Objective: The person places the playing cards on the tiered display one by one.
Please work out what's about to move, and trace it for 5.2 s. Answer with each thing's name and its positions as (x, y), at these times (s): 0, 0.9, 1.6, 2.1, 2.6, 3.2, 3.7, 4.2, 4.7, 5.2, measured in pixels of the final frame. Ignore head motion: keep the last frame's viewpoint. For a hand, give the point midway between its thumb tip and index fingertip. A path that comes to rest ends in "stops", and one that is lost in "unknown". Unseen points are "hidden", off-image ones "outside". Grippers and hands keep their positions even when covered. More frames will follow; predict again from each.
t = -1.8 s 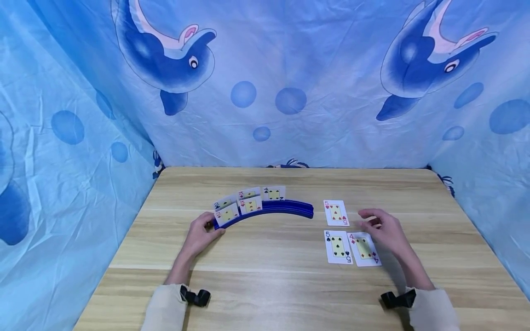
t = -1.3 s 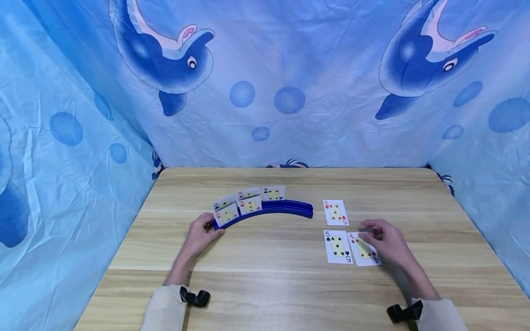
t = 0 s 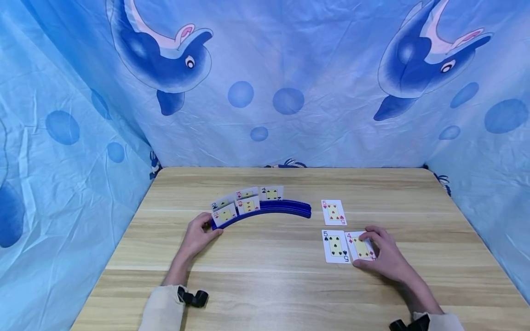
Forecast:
four of diamonds playing card: (362, 248) (361, 248) (363, 248) (366, 243) (368, 239) (369, 238) (372, 234) (361, 221) (341, 208) (318, 201)
right hand: (354, 254) (353, 249) (355, 246) (358, 242) (367, 234) (372, 234) (376, 230) (364, 218) (344, 205) (321, 197)

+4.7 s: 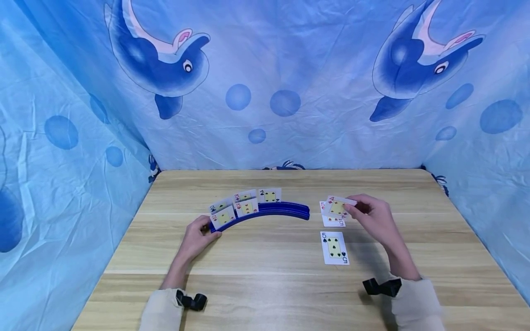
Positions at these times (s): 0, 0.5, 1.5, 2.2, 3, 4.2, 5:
four of diamonds playing card: (339, 208) (315, 202) (283, 196) (273, 199) (271, 204) stops
right hand: (341, 205) (318, 198) (284, 192) (274, 195) (272, 200) (289, 191) (324, 193)

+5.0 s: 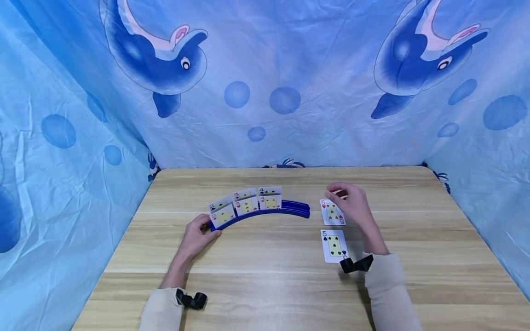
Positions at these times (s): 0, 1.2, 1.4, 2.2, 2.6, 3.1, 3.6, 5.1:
five of hearts playing card: (332, 212) (332, 212) (332, 212) (331, 213) (331, 212) (332, 211) (335, 210) (332, 191)
right hand: (324, 192) (327, 214) (325, 216) (324, 217) (323, 211) (325, 210) (333, 205) (335, 189)

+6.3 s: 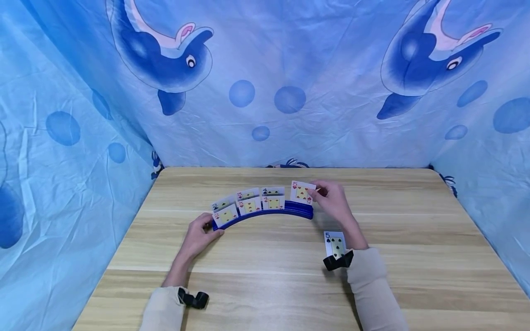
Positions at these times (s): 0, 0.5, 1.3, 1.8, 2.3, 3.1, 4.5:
right hand: (304, 189) (302, 190) (304, 190) (323, 187) (329, 206) (335, 229) (329, 253)

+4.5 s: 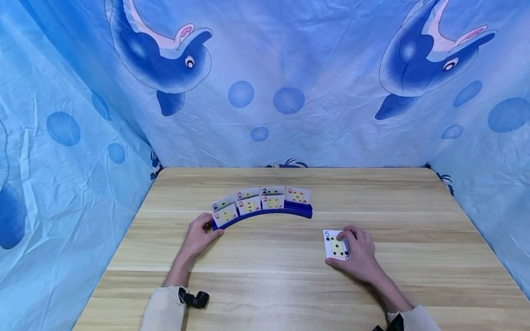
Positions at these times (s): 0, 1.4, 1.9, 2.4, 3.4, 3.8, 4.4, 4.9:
five of spades playing card: (338, 246) (340, 246) (344, 248) (345, 241) (334, 210) (315, 203) (303, 201) (301, 204)
right hand: (329, 252) (332, 243) (341, 241) (345, 240) (335, 207) (318, 201) (306, 201) (302, 203)

